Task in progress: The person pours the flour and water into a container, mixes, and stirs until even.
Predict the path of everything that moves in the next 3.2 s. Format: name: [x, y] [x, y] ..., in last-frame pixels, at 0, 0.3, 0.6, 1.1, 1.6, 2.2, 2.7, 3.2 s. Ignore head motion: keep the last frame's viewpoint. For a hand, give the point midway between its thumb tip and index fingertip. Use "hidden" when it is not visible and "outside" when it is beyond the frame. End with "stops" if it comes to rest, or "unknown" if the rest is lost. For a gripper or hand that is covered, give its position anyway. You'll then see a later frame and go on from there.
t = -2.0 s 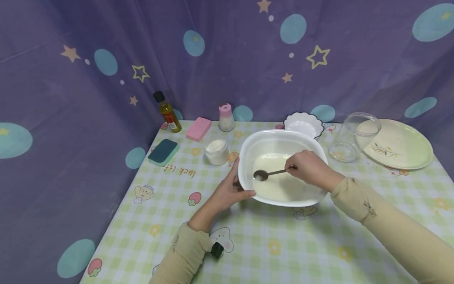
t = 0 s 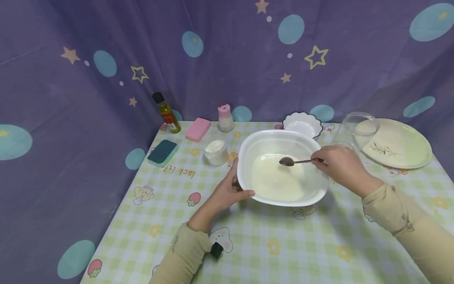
brown long-handled spoon: [300, 162] [301, 162] [303, 163] [317, 157] [344, 153] [358, 175] [355, 186] [350, 189]
right hand: [308, 162] [308, 160] [310, 161] [324, 154] [360, 156] [366, 184] [359, 198] [359, 200]

